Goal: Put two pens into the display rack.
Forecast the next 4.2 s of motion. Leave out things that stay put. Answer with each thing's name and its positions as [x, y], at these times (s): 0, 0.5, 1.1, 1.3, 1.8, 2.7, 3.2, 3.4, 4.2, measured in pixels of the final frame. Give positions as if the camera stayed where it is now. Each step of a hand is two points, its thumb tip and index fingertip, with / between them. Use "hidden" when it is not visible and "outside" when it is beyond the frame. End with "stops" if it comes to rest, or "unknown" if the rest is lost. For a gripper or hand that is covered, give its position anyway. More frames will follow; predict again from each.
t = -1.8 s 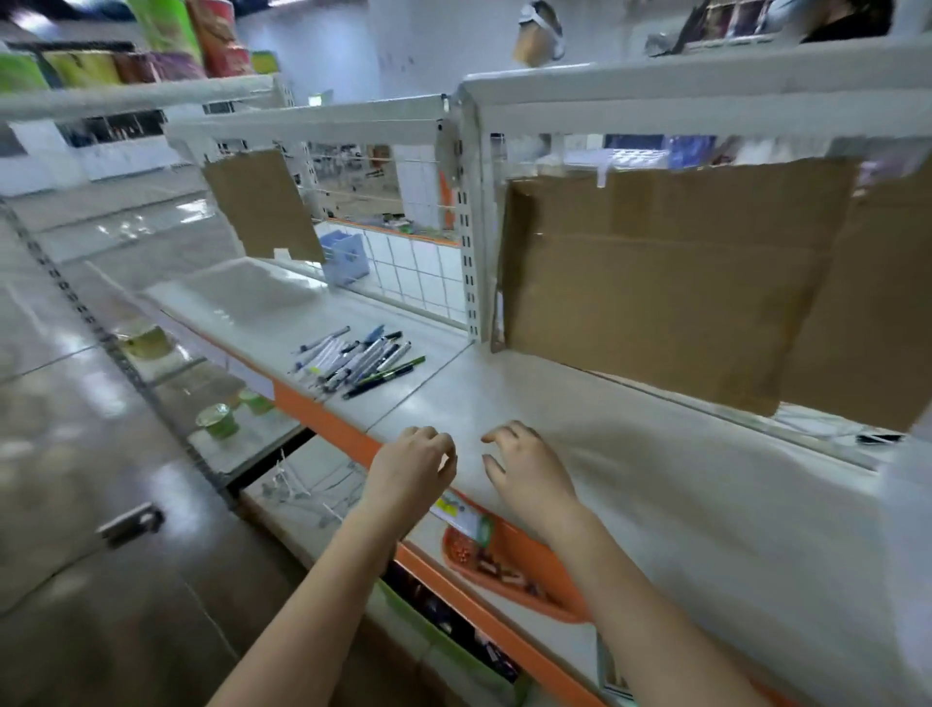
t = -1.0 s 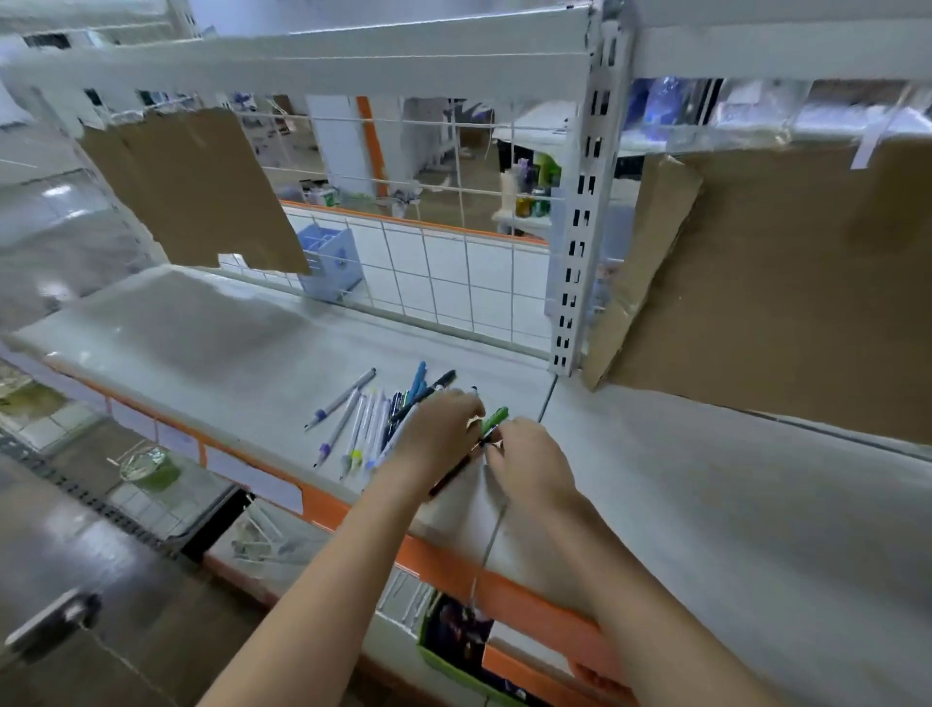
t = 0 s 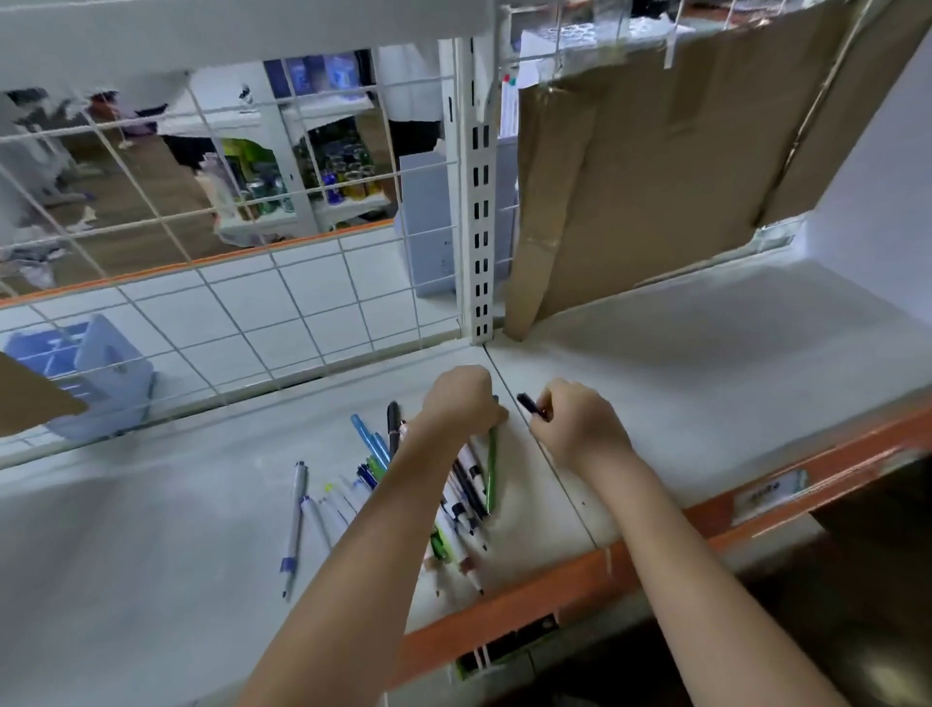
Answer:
green pen: [492, 464] [653, 385] outside outside outside outside outside outside outside
dark blue pen: [534, 408] [730, 393] outside outside outside outside outside stops
left hand: [494, 406]/[479, 410] [687, 344]/[683, 344] outside outside outside outside outside outside outside
right hand: [536, 410]/[544, 408] [716, 356]/[723, 351] outside outside outside outside outside outside outside

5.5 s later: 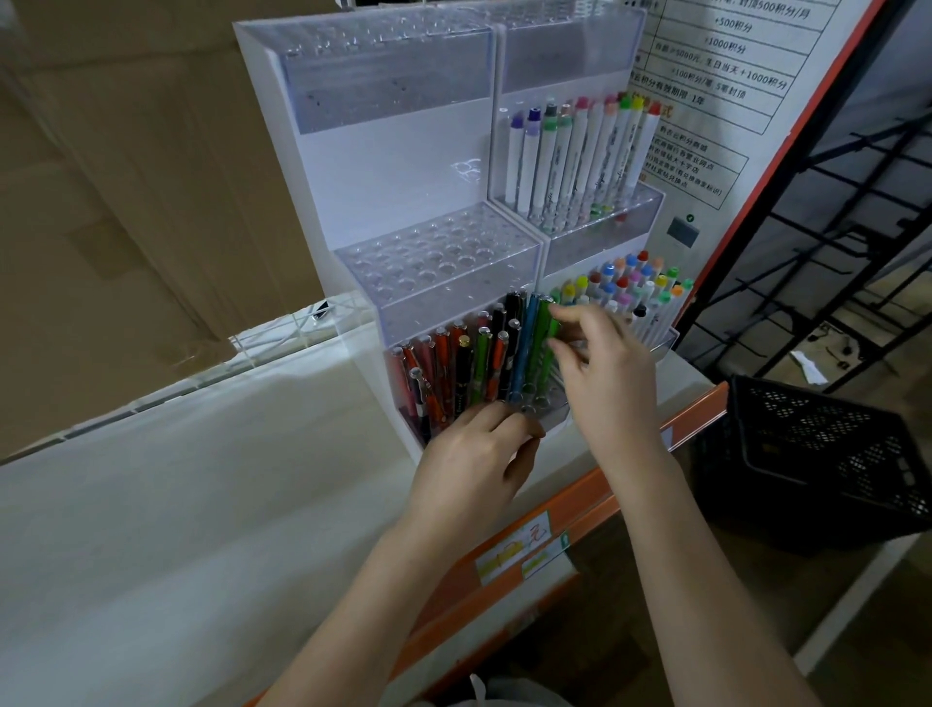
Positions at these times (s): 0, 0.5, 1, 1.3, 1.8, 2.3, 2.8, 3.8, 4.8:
right hand: [550, 340]/[555, 314] [554, 330]/[562, 303] [561, 314]/[571, 287] [539, 314]/[559, 282] [532, 305]/[559, 289] [536, 300]/[558, 289] [540, 297]/[562, 285] [535, 286]/[549, 287] [533, 310]/[548, 308]

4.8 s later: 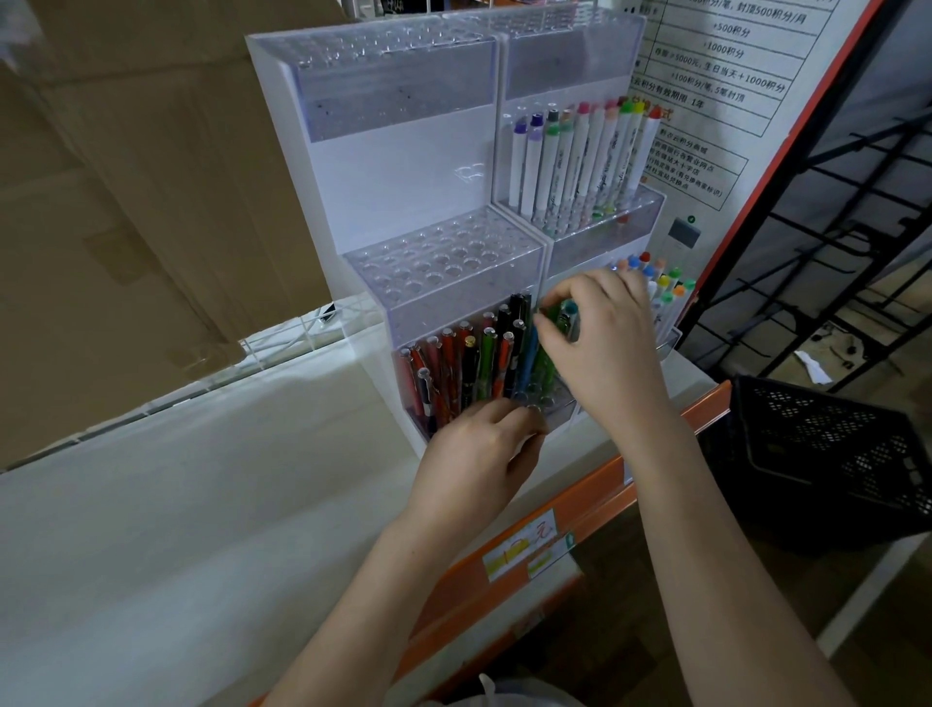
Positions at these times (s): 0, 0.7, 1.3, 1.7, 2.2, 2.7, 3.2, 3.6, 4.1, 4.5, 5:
white marker with black ends: hidden hidden hidden outside outside outside outside outside outside [556, 550] [698, 239]
white marker with blue-violet ends: hidden hidden hidden hidden hidden hidden outside outside outside [459, 577] [654, 209]
left hand: [539, 431]/[539, 433] [544, 433]/[545, 433] [411, 494]/[415, 486] outside/[115, 703] outside outside outside outside outside [477, 517]/[487, 517] [668, 180]/[682, 153]
right hand: [537, 311]/[551, 308] [546, 320]/[550, 310] [457, 498]/[455, 470] [211, 669]/[186, 644] outside outside outside outside outside/[82, 675] [546, 530]/[566, 466] [692, 233]/[734, 169]

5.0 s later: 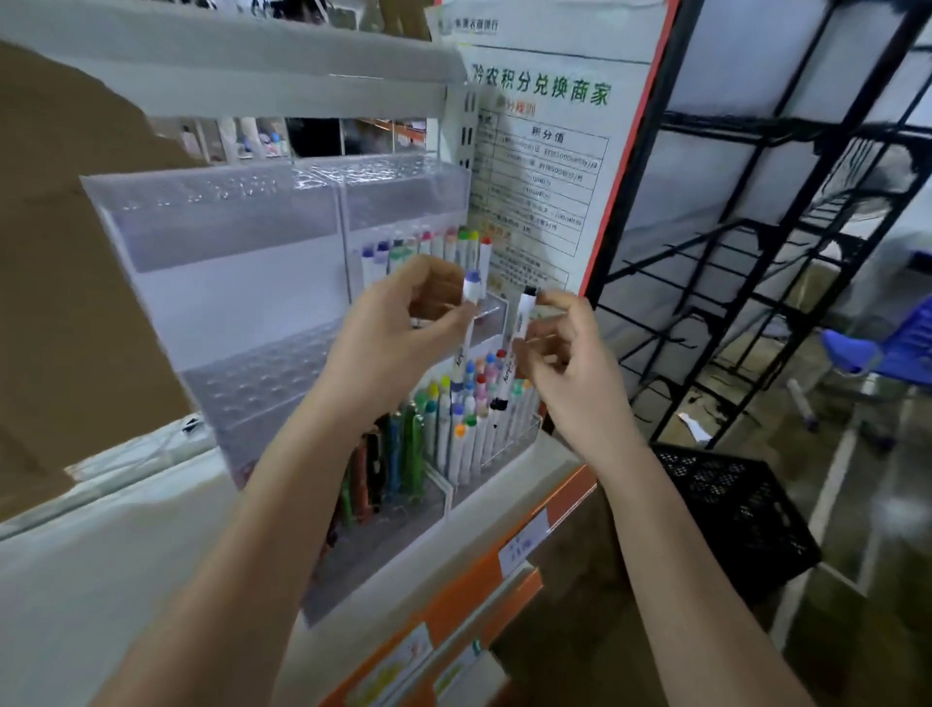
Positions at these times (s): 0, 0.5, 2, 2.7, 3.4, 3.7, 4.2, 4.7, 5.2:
white marker with black ends: [514, 347] [501, 230] [475, 280] stops
white marker with blue-violet ends: [465, 328] [486, 235] [502, 244] [485, 279] hidden hidden hidden hidden hidden
left hand: [474, 304]/[476, 285] [471, 217]/[476, 196] [435, 309]/[434, 305] [430, 316]/[427, 314] [41, 489]/[33, 511] outside unknown
right hand: [510, 341]/[530, 293] [497, 227]/[511, 168] [482, 216]/[483, 197] [466, 242]/[460, 245] [119, 462]/[110, 448] outside unknown

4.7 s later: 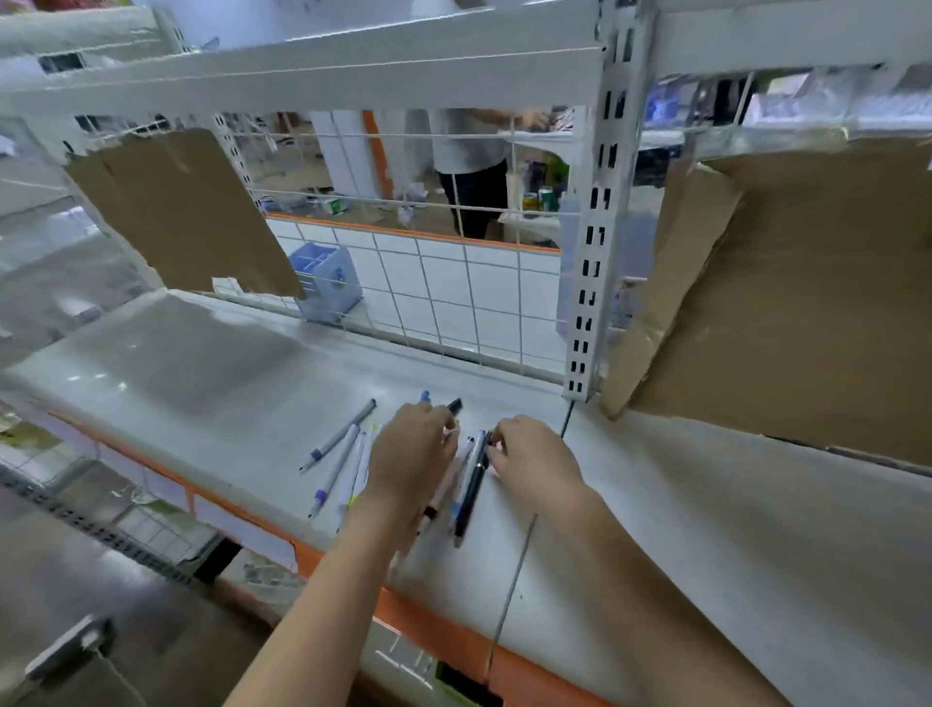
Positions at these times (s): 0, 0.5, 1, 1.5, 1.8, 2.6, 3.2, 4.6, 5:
black pen with gold trim: [472, 491] [514, 507] [580, 524] outside outside hidden hidden hidden outside
black pen with gold trim: [451, 410] [453, 414] [510, 422] outside outside hidden hidden hidden hidden
left hand: [450, 421]/[445, 422] [458, 397]/[450, 397] [545, 387]/[549, 390] outside outside unknown
right hand: [490, 438]/[497, 439] [498, 433]/[500, 430] [596, 453]/[576, 442] outside outside unknown

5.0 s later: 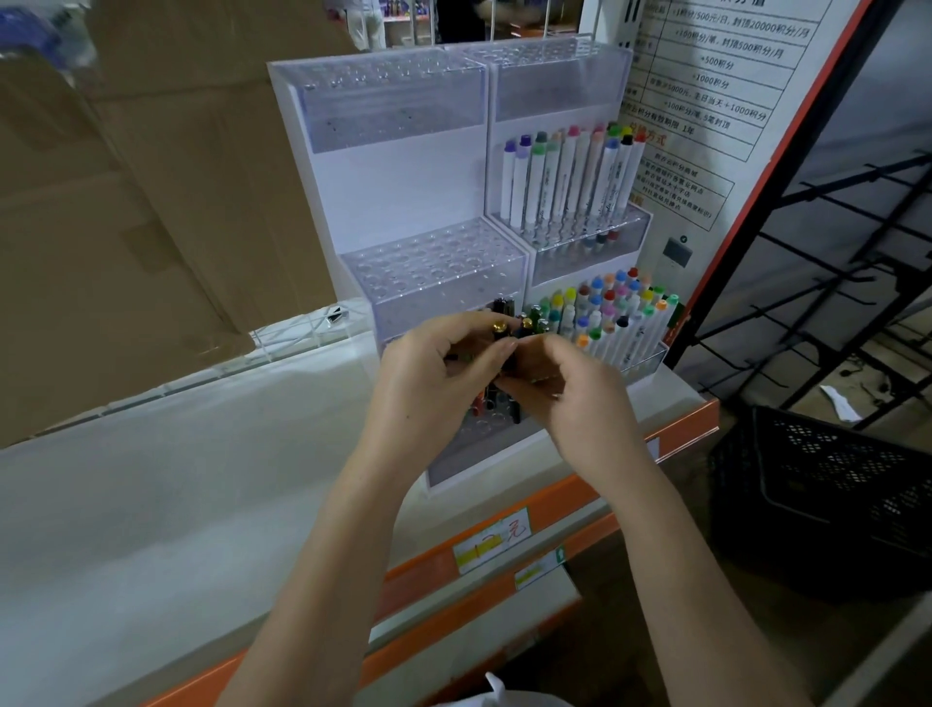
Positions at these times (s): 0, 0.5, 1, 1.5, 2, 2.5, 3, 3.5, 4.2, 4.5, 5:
black pen with gold trim: [495, 364] [534, 335] [517, 357] [512, 374] [515, 371] [513, 373] [514, 366] [512, 371] hidden hidden hidden
left hand: [508, 338]/[522, 319] [490, 411]/[496, 405] [487, 434]/[486, 430] [484, 433]/[487, 430] [490, 429]/[491, 428] [487, 422]/[492, 417] [483, 425]/[487, 417] [389, 471]/[395, 471] outside outside outside
right hand: [499, 375]/[497, 355] [531, 316]/[542, 295] [511, 333]/[525, 307] [508, 345]/[515, 334] [515, 336]/[525, 331] [509, 345]/[518, 336] [523, 340]/[529, 320] [443, 466]/[444, 439] outside outside outside

